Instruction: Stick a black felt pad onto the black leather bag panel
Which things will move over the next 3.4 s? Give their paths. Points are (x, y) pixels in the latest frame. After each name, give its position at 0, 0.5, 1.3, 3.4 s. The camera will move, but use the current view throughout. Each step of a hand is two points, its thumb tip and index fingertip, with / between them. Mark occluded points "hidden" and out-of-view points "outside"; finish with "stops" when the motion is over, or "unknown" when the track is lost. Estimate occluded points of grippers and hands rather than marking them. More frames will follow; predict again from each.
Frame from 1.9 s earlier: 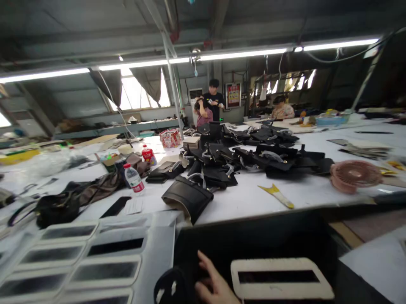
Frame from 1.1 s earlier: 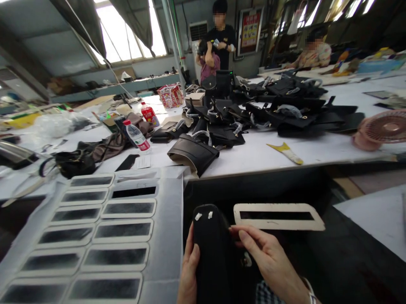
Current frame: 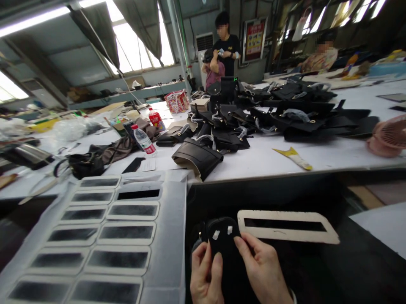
black leather bag with two metal feet: (225, 258) (225, 257) (231, 266) (252, 292)
left hand: (215, 254)/(214, 244) (215, 254)/(213, 242) (219, 238)/(223, 243) (237, 294)/(230, 262)
right hand: (235, 236)/(231, 242) (233, 256)/(230, 253) (237, 238)/(238, 250) (249, 271)/(249, 250)

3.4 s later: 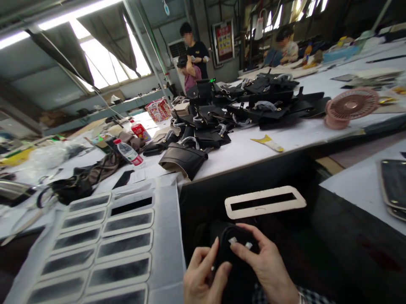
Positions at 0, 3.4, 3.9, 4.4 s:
black leather bag with two metal feet: (236, 260) (225, 235) (222, 233) (223, 238)
left hand: (224, 265)/(217, 242) (214, 221)/(216, 225) (215, 224)/(217, 217) (207, 217)/(211, 217)

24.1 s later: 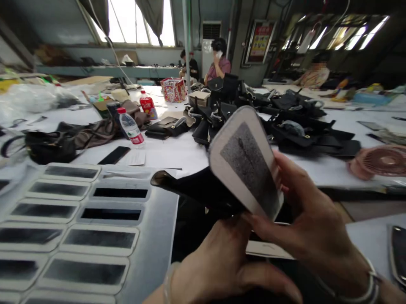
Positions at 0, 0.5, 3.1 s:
dark pad with cream border: (247, 165) (310, 200) (273, 233)
left hand: (284, 276)/(282, 227) (245, 215)/(248, 203) unknown
right hand: (249, 206)/(274, 148) (304, 223)/(319, 182) (269, 237)/(252, 226)

